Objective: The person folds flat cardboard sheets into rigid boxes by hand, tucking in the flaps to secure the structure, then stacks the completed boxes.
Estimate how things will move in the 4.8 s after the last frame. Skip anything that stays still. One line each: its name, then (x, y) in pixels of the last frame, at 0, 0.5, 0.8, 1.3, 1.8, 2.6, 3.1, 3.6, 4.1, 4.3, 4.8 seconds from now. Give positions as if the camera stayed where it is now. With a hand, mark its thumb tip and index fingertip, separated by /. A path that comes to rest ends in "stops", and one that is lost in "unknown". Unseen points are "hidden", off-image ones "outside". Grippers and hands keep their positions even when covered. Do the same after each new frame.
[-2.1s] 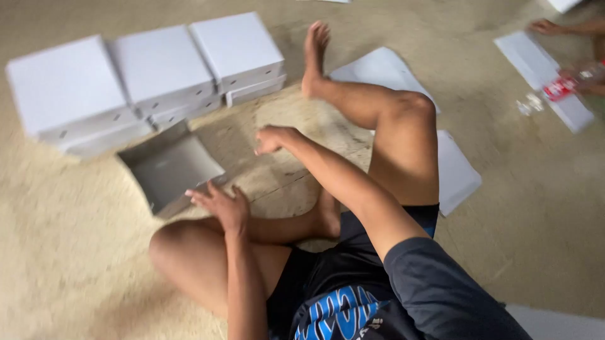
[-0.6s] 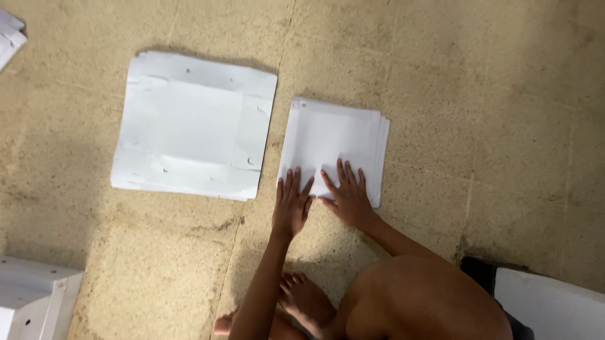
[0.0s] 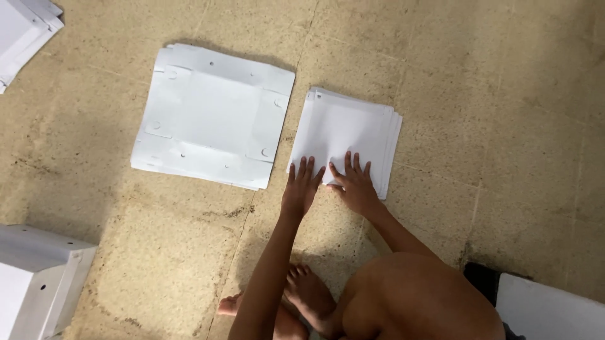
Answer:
white cardboard lid sheet: (344, 140) (344, 135) (341, 132) (366, 120) (436, 84) outside outside outside outside outside outside
left hand: (316, 184)/(323, 168) (317, 175)/(324, 166) (314, 177)/(313, 158) (323, 188)/(327, 169) (272, 244)/(270, 226) (219, 339)/outside (221, 319)/(210, 310) (215, 334)/(203, 331) (221, 336)/outside (235, 323)/(215, 330) outside
right hand: (329, 187)/(329, 166) (335, 181)/(330, 167) (340, 177)/(328, 161) (371, 150)/(366, 141) (429, 122)/(437, 120) (165, 242)/(161, 232) (172, 277)/(163, 262) (207, 272)/(192, 245) (176, 300)/(164, 283) (193, 301)/(186, 287) outside/(182, 332)

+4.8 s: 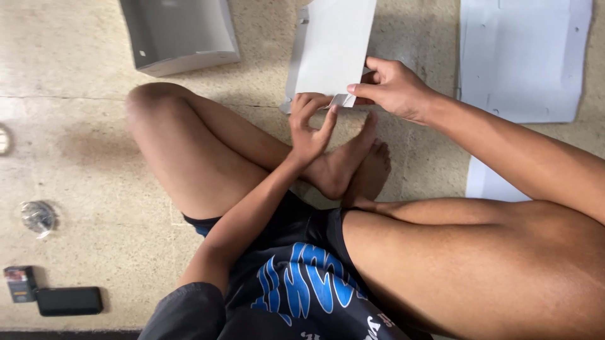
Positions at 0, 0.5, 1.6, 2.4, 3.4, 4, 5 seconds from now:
white cardboard lid sheet: (331, 49) (350, 54) (338, 78) (324, 65) (323, 52) (331, 50) (368, 48)
left hand: (337, 108)/(335, 101) (315, 109)/(320, 97) (279, 118)/(302, 108) (274, 97)/(241, 79) (273, 89)/(265, 76) (284, 89)/(277, 73) (343, 118)/(341, 110)
right hand: (354, 92)/(347, 73) (358, 87)/(348, 87) (398, 54)/(392, 46) (382, 59)/(386, 38) (375, 61)/(372, 48) (367, 68)/(381, 35) (412, 42)/(427, 18)

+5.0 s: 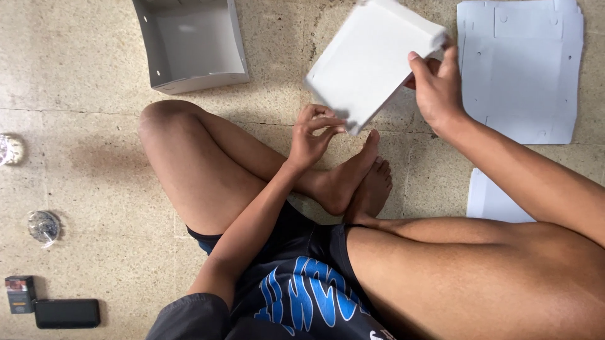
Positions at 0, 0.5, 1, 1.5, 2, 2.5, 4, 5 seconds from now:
white cardboard lid sheet: (371, 64) (325, 75) (323, 80) (323, 81) (321, 77) stops
left hand: (345, 130)/(344, 122) (351, 129)/(352, 125) (348, 130)/(355, 121) (351, 130)/(357, 122) (358, 129)/(361, 120) stops
right hand: (413, 60)/(427, 38) (374, 108)/(372, 79) (363, 119)/(369, 118) (366, 125)/(372, 124) stops

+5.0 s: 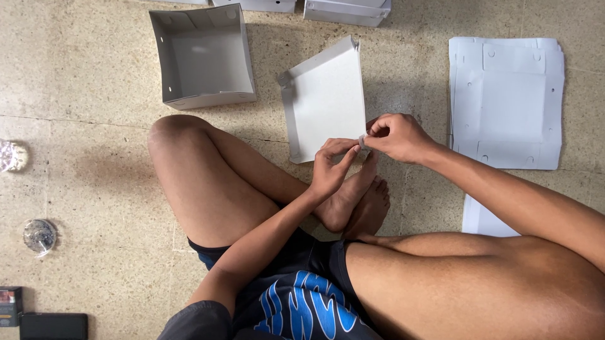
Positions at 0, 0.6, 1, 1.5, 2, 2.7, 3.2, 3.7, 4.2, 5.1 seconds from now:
white cardboard lid sheet: (324, 100) (323, 102) (320, 103) (320, 102) (313, 107) (309, 108) (310, 107) (325, 123) (334, 127) (336, 108)
left hand: (359, 149)/(363, 143) (360, 150)/(363, 144) (358, 149)/(360, 143) (359, 149)/(361, 142) (361, 150)/(359, 143) (356, 146)/(356, 139) (357, 146)/(357, 141) (371, 173)/(374, 173) (370, 181)/(369, 182) (365, 167)/(362, 165)
right hand: (365, 143)/(374, 145) (367, 146)/(374, 145) (369, 142)/(368, 138) (366, 143)/(369, 137) (365, 144)/(365, 139) (366, 146)/(360, 139) (368, 146)/(361, 139) (367, 132)/(364, 124) (372, 113)/(375, 76) (379, 103)/(392, 78)

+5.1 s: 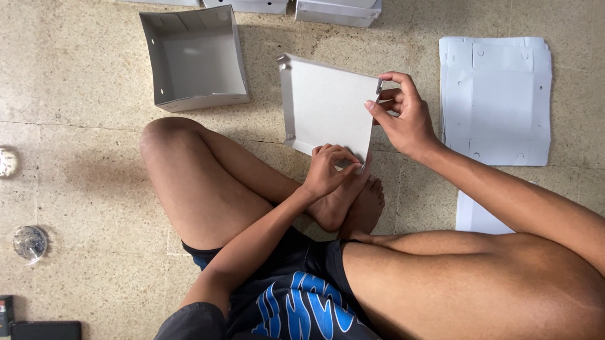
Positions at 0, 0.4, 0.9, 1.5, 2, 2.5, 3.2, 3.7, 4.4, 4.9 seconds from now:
white cardboard lid sheet: (329, 110) (337, 104) (344, 82) (336, 77) (334, 75) (319, 83) (327, 106) (348, 113) (319, 97) (303, 92)
left hand: (359, 167)/(356, 165) (362, 172)/(358, 166) (348, 149)/(348, 151) (342, 143)/(345, 142) (333, 140)/(335, 142) (337, 143)/(339, 146) (356, 155)/(358, 153) (352, 143)/(347, 124) (332, 104)/(331, 97) (331, 106)/(327, 101)
right hand: (371, 104)/(384, 79) (378, 96)/(393, 74) (385, 90)/(399, 61) (369, 96)/(387, 57) (348, 101)/(351, 50) (318, 117)/(306, 72) (354, 130)/(335, 98) (355, 111)/(347, 80) (343, 118)/(348, 83) (342, 105)/(342, 101)

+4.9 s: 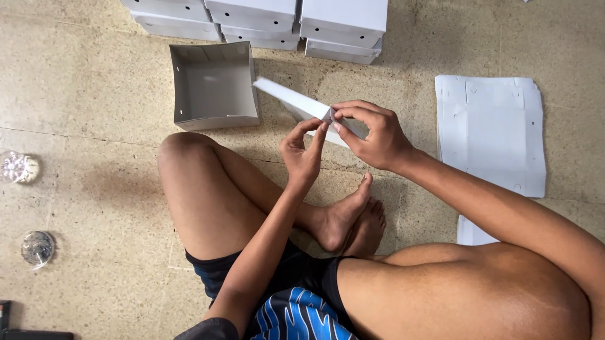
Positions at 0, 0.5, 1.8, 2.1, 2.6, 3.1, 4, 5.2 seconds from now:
white cardboard lid sheet: (304, 111) (311, 114) (313, 132) (311, 132) (313, 131) (313, 130) (331, 141) (338, 108)
left hand: (329, 126)/(326, 121) (334, 128)/(331, 124) (334, 126)/(338, 123) (337, 128)/(338, 125) (340, 128)/(339, 123) (340, 128)/(337, 122) (336, 128)/(340, 129) (344, 173)/(352, 180)
right hand: (338, 123)/(338, 120) (340, 123)/(343, 121) (349, 117)/(347, 118) (348, 120)/(346, 120) (345, 125)/(346, 123) (347, 129)/(343, 126) (347, 134)/(340, 116) (374, 106)/(405, 70)

